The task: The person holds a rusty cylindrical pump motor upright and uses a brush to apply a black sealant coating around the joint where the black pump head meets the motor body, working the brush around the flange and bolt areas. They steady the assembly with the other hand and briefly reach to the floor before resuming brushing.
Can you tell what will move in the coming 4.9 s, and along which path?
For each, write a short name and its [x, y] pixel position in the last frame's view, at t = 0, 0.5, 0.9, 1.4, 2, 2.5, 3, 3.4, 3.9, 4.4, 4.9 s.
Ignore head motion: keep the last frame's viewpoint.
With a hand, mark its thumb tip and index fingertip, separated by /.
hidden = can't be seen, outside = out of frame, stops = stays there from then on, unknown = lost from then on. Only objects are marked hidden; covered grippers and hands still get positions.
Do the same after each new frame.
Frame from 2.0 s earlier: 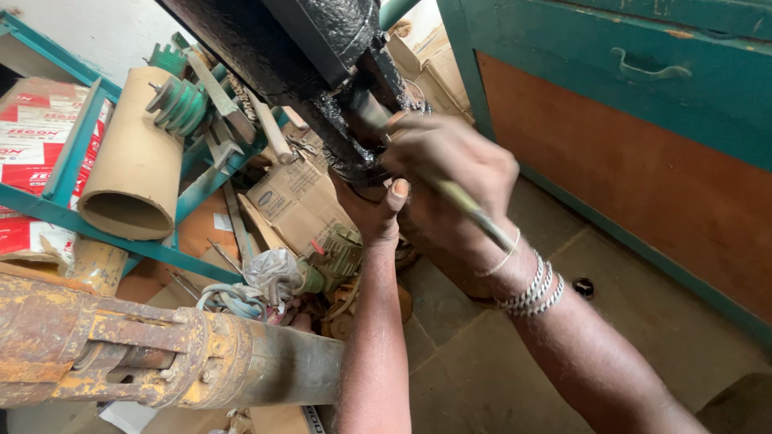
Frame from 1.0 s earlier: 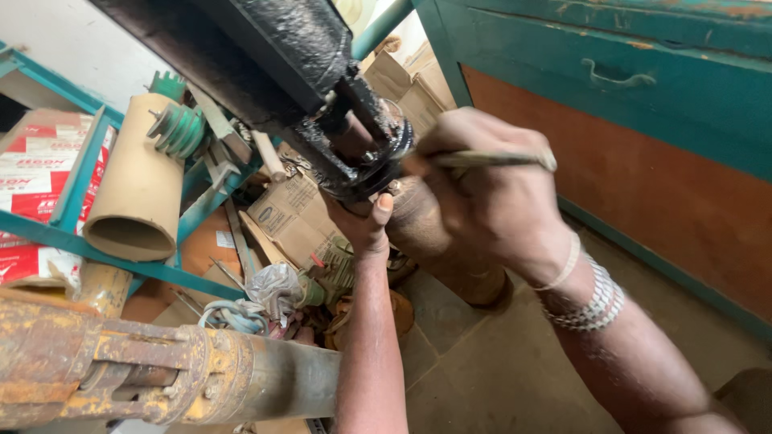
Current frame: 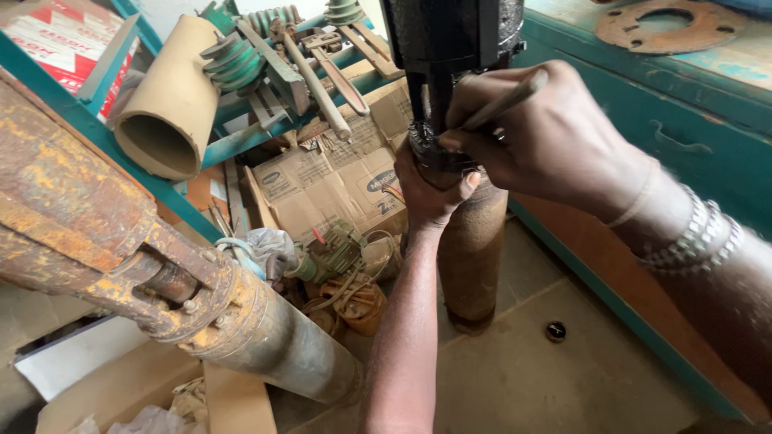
long-handled paintbrush: [489, 113] [626, 94] [521, 172] [502, 166] [544, 161] [632, 209] [571, 317] [592, 328] [600, 358] [612, 223] [558, 171]
rusty cylindrical pump with black head: [452, 139] [454, 141] [448, 144] [457, 143] [467, 136] [466, 145] [455, 188] [455, 190] [446, 177] [457, 146] [468, 140]
left hand: [473, 178]/[435, 131] [470, 178]/[421, 131] [470, 179]/[417, 133] [478, 178]/[433, 127] [485, 173]/[420, 127] [479, 180]/[414, 135] [449, 196]/[392, 156] [443, 198]/[383, 159] [446, 193]/[380, 153] [471, 179]/[415, 135] [482, 177]/[418, 133]
right hand: [453, 141]/[468, 131] [558, 82]/[576, 83] [498, 146]/[509, 144] [486, 143]/[482, 139] [505, 127]/[510, 125] [592, 212]/[610, 222] [550, 312]/[559, 309] [584, 311]/[588, 319] [616, 336]/[590, 343] [632, 220]/[623, 212] [527, 122]/[531, 122]

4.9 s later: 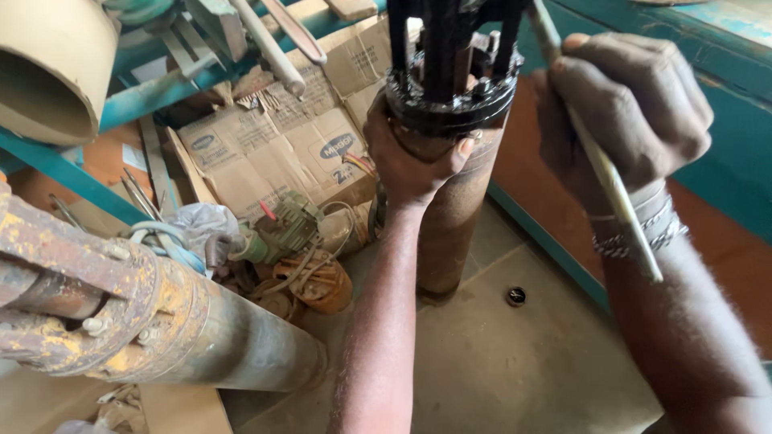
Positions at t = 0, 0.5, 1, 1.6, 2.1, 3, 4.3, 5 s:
long-handled paintbrush: [587, 139] [591, 119] [548, 108] [599, 113] [580, 138] [657, 107] [600, 75] [614, 69]
rusty cylindrical pump with black head: [451, 99] [457, 93] [457, 93] [461, 94] [456, 97] [433, 105] [420, 101] [420, 102]
left hand: [468, 144]/[390, 89] [479, 138]/[394, 86] [483, 139]/[396, 88] [482, 140]/[398, 89] [478, 141]/[395, 87] [457, 147]/[382, 88] [446, 151]/[365, 84] [445, 151]/[366, 85]
right hand: [552, 73]/[559, 73] [530, 79]/[531, 78] [530, 83]/[530, 87] [551, 72]/[559, 71] [550, 91]/[555, 88] [572, 79]/[583, 92] [576, 47]/[558, 63] [595, 29]/[575, 56]

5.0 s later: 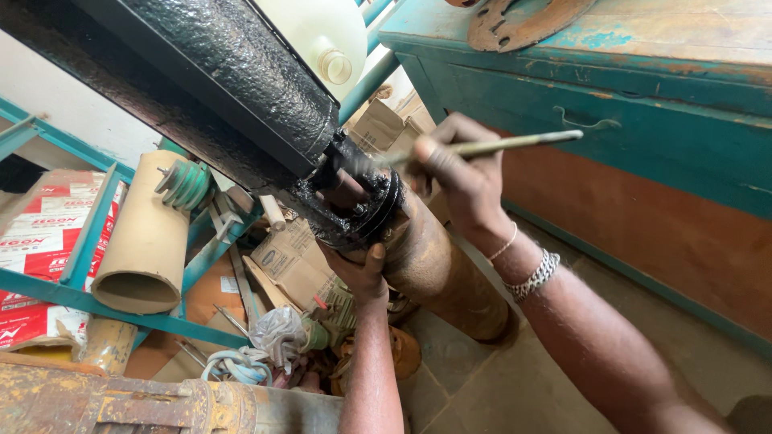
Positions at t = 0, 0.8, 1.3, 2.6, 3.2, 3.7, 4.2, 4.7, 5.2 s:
long-handled paintbrush: [464, 149] [465, 125] [462, 114] [382, 123] [382, 145] [571, 149] [598, 216] [582, 235] [593, 230]
left hand: [378, 249]/[320, 208] [374, 249]/[315, 212] [372, 249]/[318, 213] [375, 248]/[315, 212] [379, 244]/[330, 210] [386, 242]/[316, 217] [400, 216]/[330, 224] [392, 226]/[332, 225] [362, 236]/[337, 205]
right hand: [425, 134]/[430, 151] [398, 135]/[407, 143] [401, 128]/[417, 141] [376, 162]/[389, 149] [363, 185]/[373, 177] [507, 147]/[510, 154] [582, 207]/[576, 219] [570, 225]/[563, 234] [577, 224]/[570, 233]

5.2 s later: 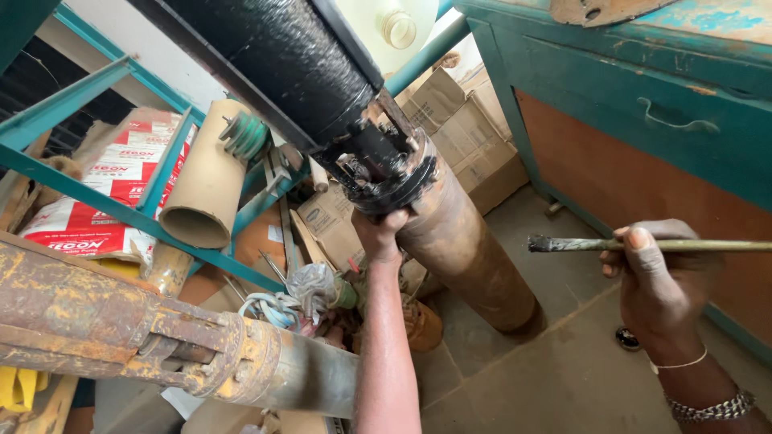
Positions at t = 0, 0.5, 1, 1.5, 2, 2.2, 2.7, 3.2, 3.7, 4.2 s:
long-handled paintbrush: [654, 245] [632, 242] [519, 160] [485, 164] [476, 163] [469, 184] [472, 178] [466, 183] [465, 181] [479, 166]
rusty cylindrical pump with black head: [392, 175] [393, 184] [397, 184] [389, 180] [388, 181] [389, 182] [391, 183] [397, 180] [400, 177] [408, 173]
left hand: [398, 210]/[380, 175] [388, 221]/[367, 181] [385, 224]/[365, 178] [389, 217]/[360, 178] [384, 218]/[361, 178] [386, 216]/[362, 179] [387, 217]/[363, 180] [392, 209]/[372, 178] [396, 207]/[383, 182] [400, 205]/[386, 183]
right hand: [636, 235]/[625, 243] [629, 235]/[618, 243] [458, 149]/[455, 147] [413, 145]/[410, 142] [411, 149]/[410, 143] [399, 171]/[402, 159] [400, 165]/[404, 156] [405, 172]/[410, 160] [379, 175]/[391, 164] [398, 157]/[403, 149]

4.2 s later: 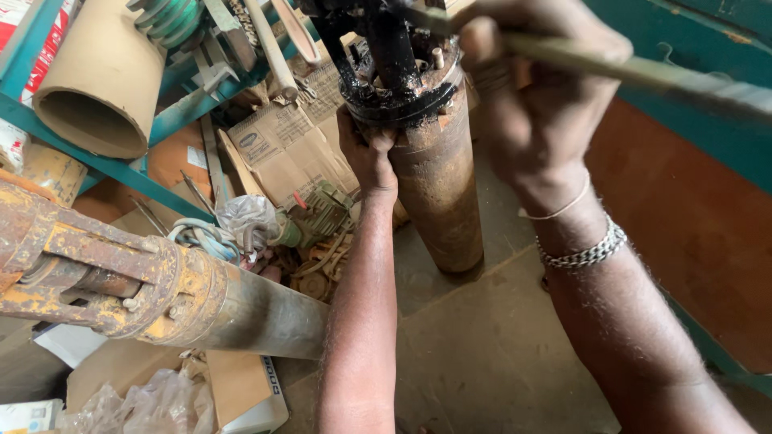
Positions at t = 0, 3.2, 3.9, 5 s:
long-handled paintbrush: [573, 58] [569, 269] [598, 297] outside
rusty cylindrical pump with black head: [401, 90] [418, 149] [418, 138] [409, 87]
left hand: [391, 126]/[369, 100] [370, 131]/[351, 115] [372, 135]/[348, 109] [396, 129]/[376, 102]
right hand: [467, 32]/[470, 24] [551, 265]/[555, 262] [602, 277]/[589, 285] [429, 43]/[455, 28]

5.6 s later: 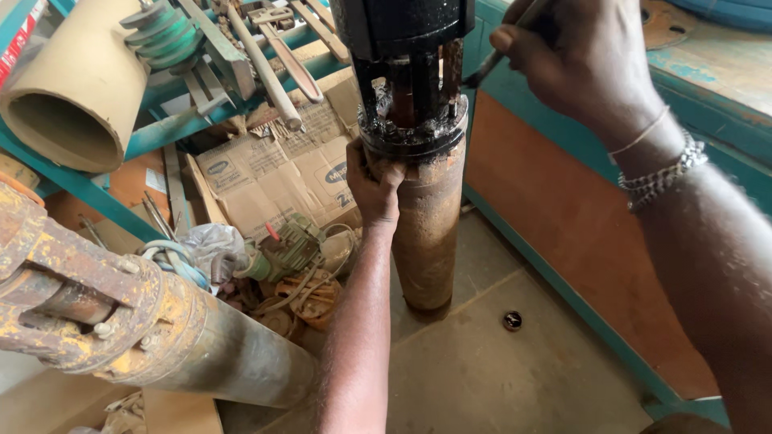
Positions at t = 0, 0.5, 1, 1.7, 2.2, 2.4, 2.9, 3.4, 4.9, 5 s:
long-handled paintbrush: [521, 22] [528, 17] [550, 31] [534, 53] [587, 121] [573, 154] [534, 178] [541, 151] [552, 137] [541, 159]
rusty cylindrical pump with black head: [413, 128] [412, 129] [411, 129] [410, 128] [412, 128] [408, 130] [393, 135] [390, 137] stops
left hand: [400, 165]/[376, 138] [400, 165]/[376, 138] [400, 162]/[375, 138] [399, 161]/[375, 138] [398, 164]/[374, 139] [396, 161]/[372, 137] [385, 168]/[361, 139] [383, 164]/[350, 129] stops
right hand: [498, 37]/[504, 29] [502, 28]/[509, 36] [525, 42]/[522, 40] [491, 89]/[496, 93] [523, 109]/[529, 111] [523, 137]/[518, 135] [500, 150]/[496, 143] [509, 141]/[505, 137] [514, 121]/[514, 128] [498, 132]/[501, 135]

